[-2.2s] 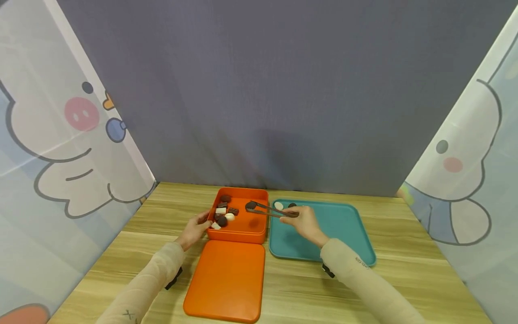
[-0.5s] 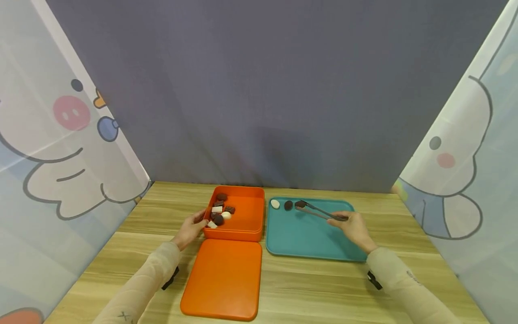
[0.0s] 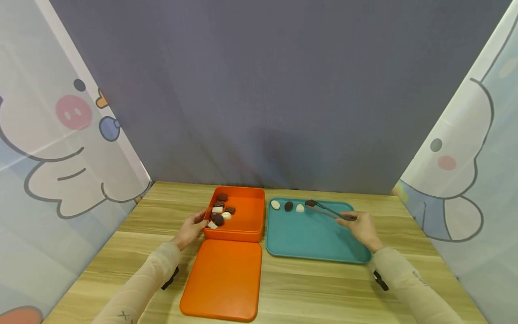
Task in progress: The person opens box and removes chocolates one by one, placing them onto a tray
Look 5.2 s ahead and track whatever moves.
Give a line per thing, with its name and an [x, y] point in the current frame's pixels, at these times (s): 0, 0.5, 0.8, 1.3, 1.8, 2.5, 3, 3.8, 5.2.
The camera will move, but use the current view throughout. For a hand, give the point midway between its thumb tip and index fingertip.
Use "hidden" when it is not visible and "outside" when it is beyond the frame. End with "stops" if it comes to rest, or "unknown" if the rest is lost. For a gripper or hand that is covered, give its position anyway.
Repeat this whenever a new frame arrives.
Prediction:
dark metal tongs: [332, 212] [335, 214] [335, 215] [335, 215] [334, 215] [338, 213] [335, 212] [307, 207] [264, 209]
right hand: [341, 221] [345, 223] [346, 225] [345, 225] [344, 225] [347, 223] [345, 220] [315, 215] [270, 217]

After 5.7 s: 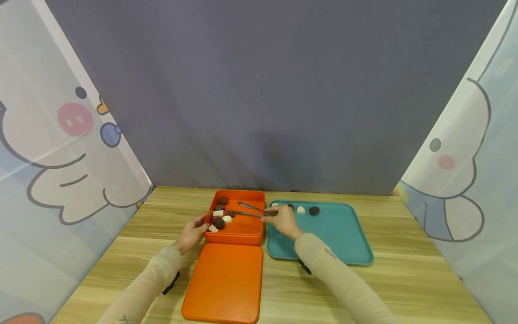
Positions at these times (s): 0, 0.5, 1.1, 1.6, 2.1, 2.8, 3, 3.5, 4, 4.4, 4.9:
dark metal tongs: [257, 212] [249, 211] [248, 211] [247, 213] [247, 213] [246, 211] [247, 210] [249, 209] [257, 205] [267, 203] [281, 204]
brown rectangular chocolate: [231, 213] [231, 213] [231, 213] [231, 213] [231, 214] [230, 212] [231, 211] [232, 209] [237, 204] [246, 200] [258, 200]
right hand: [261, 219] [252, 219] [251, 217] [250, 218] [250, 218] [251, 217] [252, 216] [255, 215] [263, 212] [275, 210] [290, 211]

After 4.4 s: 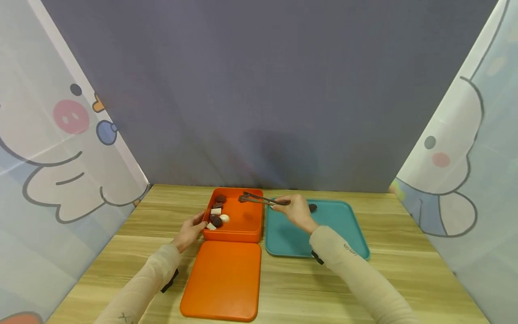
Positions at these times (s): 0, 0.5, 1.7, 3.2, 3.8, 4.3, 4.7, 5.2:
dark metal tongs: [265, 201] [279, 201] [298, 212] [297, 217] [298, 219] [299, 219] [299, 218] [303, 213]
brown rectangular chocolate: [244, 198] [256, 198] [276, 207] [276, 214] stops
right hand: [273, 208] [288, 209] [308, 219] [308, 226] [308, 228] [309, 228] [309, 227] [311, 221]

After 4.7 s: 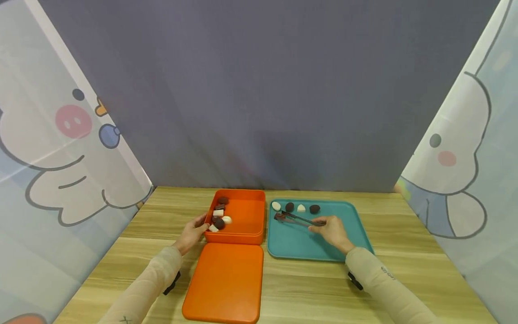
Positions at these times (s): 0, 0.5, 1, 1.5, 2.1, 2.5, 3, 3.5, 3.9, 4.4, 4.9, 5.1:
dark metal tongs: [301, 220] [306, 215] [295, 209] [272, 209] [254, 213] [249, 214] [245, 217] [241, 218] [241, 218] [242, 216] stops
right hand: [311, 229] [314, 223] [303, 218] [280, 217] [261, 221] [254, 221] [249, 222] [245, 223] [246, 223] [246, 223] [249, 223] [251, 224]

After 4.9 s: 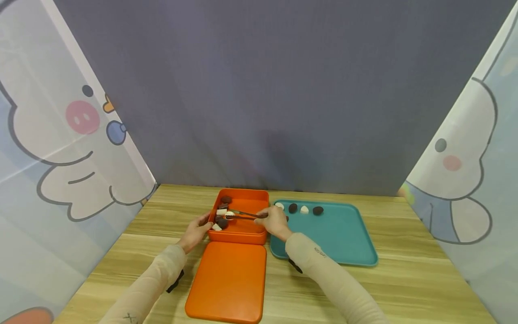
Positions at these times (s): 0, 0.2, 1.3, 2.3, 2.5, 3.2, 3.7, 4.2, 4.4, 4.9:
dark metal tongs: [248, 216] [249, 216] [277, 213] [304, 218] [307, 220] [316, 223] [317, 226] stops
white oval chocolate: [230, 213] [231, 214] [255, 209] [281, 212] [284, 213] [293, 215] [295, 218] stops
right hand: [253, 223] [255, 223] [284, 222] [312, 227] [316, 228] [325, 232] [326, 234] stops

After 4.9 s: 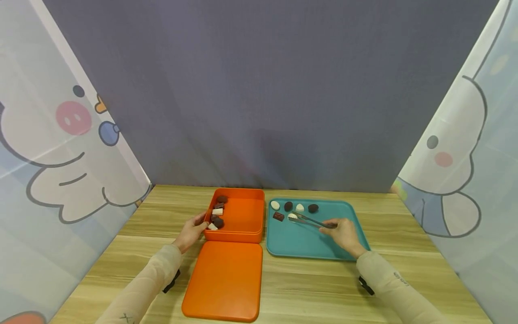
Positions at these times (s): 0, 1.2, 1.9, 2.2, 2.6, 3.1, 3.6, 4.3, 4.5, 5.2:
dark metal tongs: [313, 222] [305, 215] [282, 206] [267, 203] [256, 208] [246, 215] [241, 219] [237, 221] stops
right hand: [323, 231] [313, 222] [288, 213] [274, 211] [263, 215] [251, 223] [246, 225] [241, 227] stops

